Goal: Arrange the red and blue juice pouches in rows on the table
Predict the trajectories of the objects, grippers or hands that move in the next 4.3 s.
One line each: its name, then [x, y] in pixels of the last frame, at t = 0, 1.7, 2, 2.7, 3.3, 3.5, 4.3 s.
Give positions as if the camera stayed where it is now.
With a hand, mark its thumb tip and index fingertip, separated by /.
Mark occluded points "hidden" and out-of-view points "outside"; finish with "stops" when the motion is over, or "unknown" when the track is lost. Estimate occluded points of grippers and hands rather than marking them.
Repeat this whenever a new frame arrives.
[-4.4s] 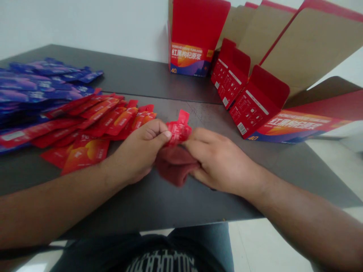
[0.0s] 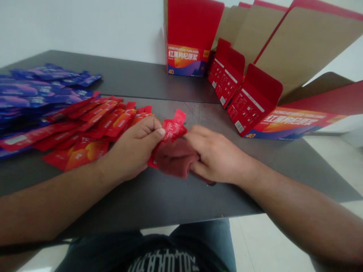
dark red cloth: [176, 157] [183, 133] [183, 135] [282, 156] [287, 163] stops
red juice pouch: [169, 138] [167, 146] [170, 142] [179, 132] [183, 157] [174, 158] [170, 149]
red juice pouch: hidden hidden hidden hidden [152, 129] [146, 141] [124, 146]
right hand: [191, 152]/[186, 149] [190, 142]/[187, 138] [193, 141]/[191, 137] [294, 162]/[286, 147] [239, 196]/[226, 175] [201, 190]/[186, 166] [175, 143]/[153, 126]

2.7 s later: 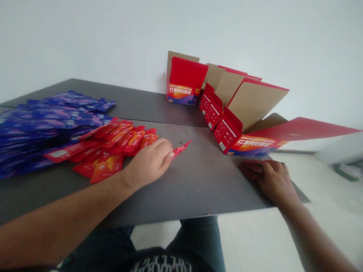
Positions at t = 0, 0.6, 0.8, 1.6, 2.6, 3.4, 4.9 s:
red juice pouch: [178, 150] [181, 168] [174, 169] [171, 162] [172, 165] [191, 168] [201, 162]
red juice pouch: hidden [161, 148] [157, 156] [145, 159] [145, 159] [171, 168] hidden
left hand: [172, 153]/[172, 157] [176, 172]/[178, 172] [154, 156]/[158, 155] [141, 153]/[149, 143] [137, 151]/[147, 145] [170, 177]/[173, 171] [188, 171]/[190, 156]
right hand: [261, 173]/[254, 162] [220, 197]/[210, 181] [193, 193]/[183, 175] [175, 158]/[159, 145] [147, 156]/[149, 135] [187, 169]/[183, 153] [196, 177]/[195, 149]

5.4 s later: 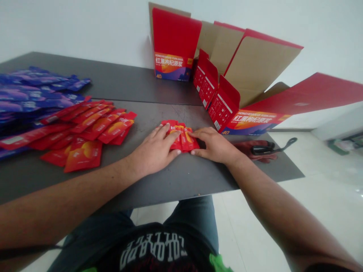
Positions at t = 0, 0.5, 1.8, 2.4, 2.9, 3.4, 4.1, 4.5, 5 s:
row of red juice pouches: [180, 137] [178, 136] [173, 140] [181, 135] [179, 134] [172, 137] stops
red juice pouch: hidden hidden hidden hidden hidden [113, 127] [123, 129] [120, 126] [145, 124]
red juice pouch: hidden hidden hidden hidden hidden [118, 136] [125, 138] [123, 136] [135, 115]
left hand: [178, 150]/[178, 132] [171, 144]/[178, 130] [161, 156]/[163, 135] [174, 148]/[173, 132] [171, 147]/[169, 134] [96, 147]/[98, 139] [107, 140]/[112, 130] [107, 137]/[110, 130] [116, 128]/[124, 126]
right hand: [189, 154]/[187, 134] [182, 160]/[180, 135] [182, 157]/[178, 131] [187, 152]/[185, 126] [188, 154]/[184, 130] [198, 138]/[196, 120] [124, 124]/[134, 116] [122, 126]/[122, 117] [148, 122]/[154, 111]

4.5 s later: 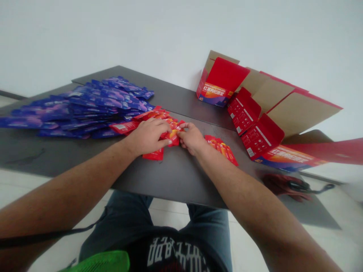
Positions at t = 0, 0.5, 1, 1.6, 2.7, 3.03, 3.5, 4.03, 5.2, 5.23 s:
row of red juice pouches: [222, 150] [222, 150] [222, 150] [222, 150] [212, 151] [212, 150] [209, 150] [209, 150] [204, 149] [205, 149]
red juice pouch: [175, 133] [201, 137] [219, 137] [236, 145] [191, 145] [192, 145] [191, 145] [191, 145] hidden hidden
red juice pouch: [175, 141] [197, 129] [200, 138] [203, 147] [201, 148] [201, 148] hidden hidden hidden hidden
red juice pouch: hidden hidden hidden [180, 134] [180, 134] [180, 134] [184, 139] [183, 134] [187, 143] [187, 143]
left hand: [170, 140]/[170, 134] [182, 135]/[184, 135] [201, 140]/[200, 139] [198, 148]/[195, 152] [192, 156]/[191, 148] [195, 158]/[195, 149] [180, 146]/[178, 137] [181, 141]/[176, 132] unknown
right hand: [177, 133]/[180, 127] [206, 137]/[211, 130] [224, 138]/[228, 137] [243, 146]/[246, 146] [211, 133]/[210, 131] [232, 152]/[230, 141] [234, 155]/[233, 145] [233, 158]/[232, 147] stops

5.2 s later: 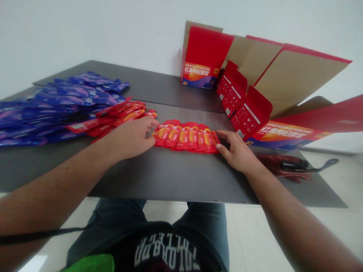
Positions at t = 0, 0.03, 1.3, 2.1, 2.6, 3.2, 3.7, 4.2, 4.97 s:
row of red juice pouches: [187, 138] [186, 137] [186, 137] [185, 137] [187, 125] [185, 112] [183, 106] [182, 99] [178, 93]
right hand: [216, 144]/[216, 132] [217, 144]/[216, 132] [216, 146]/[215, 133] [198, 159]/[201, 131] [189, 140]/[193, 119] [187, 123]/[189, 105] [185, 116]/[187, 100] [183, 107]/[186, 94] [179, 100]/[182, 87]

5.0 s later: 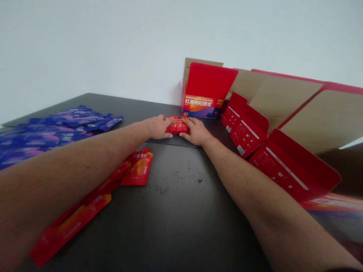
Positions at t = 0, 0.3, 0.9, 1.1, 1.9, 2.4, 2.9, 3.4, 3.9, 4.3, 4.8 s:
row of red juice pouches: [178, 126] [182, 126] [181, 126] [180, 126] [179, 126] [177, 126] [169, 125] [171, 125] [170, 125] [171, 128] [171, 128]
left hand: [172, 136]/[173, 120] [169, 134]/[173, 124] [165, 133]/[171, 121] [165, 133]/[170, 122] [164, 134]/[168, 120] [161, 133]/[165, 116] [150, 136]/[157, 119] [155, 136]/[163, 124] [147, 131]/[154, 116] [69, 147]/[91, 116] [0, 233]/[44, 176]
right hand: [180, 135]/[183, 120] [190, 139]/[191, 119] [188, 137]/[192, 121] [187, 136]/[191, 121] [185, 136]/[191, 122] [190, 127]/[195, 118] [183, 127]/[185, 115] [182, 129]/[182, 117] [186, 122]/[186, 111] [154, 157]/[148, 142] [122, 181]/[107, 159]

